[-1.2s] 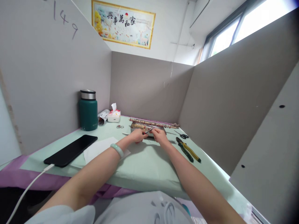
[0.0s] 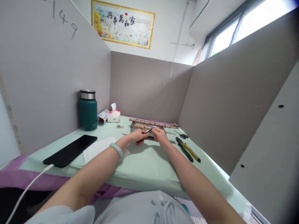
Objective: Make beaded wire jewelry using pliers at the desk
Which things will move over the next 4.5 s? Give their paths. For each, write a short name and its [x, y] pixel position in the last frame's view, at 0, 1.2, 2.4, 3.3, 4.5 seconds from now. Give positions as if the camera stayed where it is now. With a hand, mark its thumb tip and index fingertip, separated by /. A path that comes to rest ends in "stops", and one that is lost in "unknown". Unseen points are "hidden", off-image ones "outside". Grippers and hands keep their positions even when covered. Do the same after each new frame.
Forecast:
small dark-handled pliers: [147, 132] [147, 131] [146, 131] [147, 131] [144, 126]
left hand: [150, 135]/[146, 139] [150, 133]/[146, 137] [148, 134]/[144, 137] [150, 135]/[146, 139] [149, 130]/[146, 132]
right hand: [152, 130]/[151, 133] [153, 129]/[153, 132] [152, 130]/[152, 131] [158, 125]/[157, 125] [148, 132]/[147, 136]

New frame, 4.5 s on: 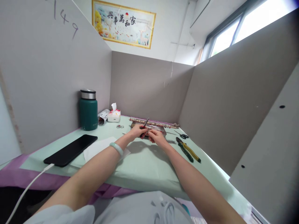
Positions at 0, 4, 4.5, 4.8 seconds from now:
left hand: [149, 130]/[146, 132] [144, 127]/[145, 128] [146, 127]/[146, 128] [148, 129]/[147, 130]
right hand: [148, 132]/[147, 136] [154, 123]/[151, 118] [147, 132]/[143, 129] [146, 133]/[144, 132]

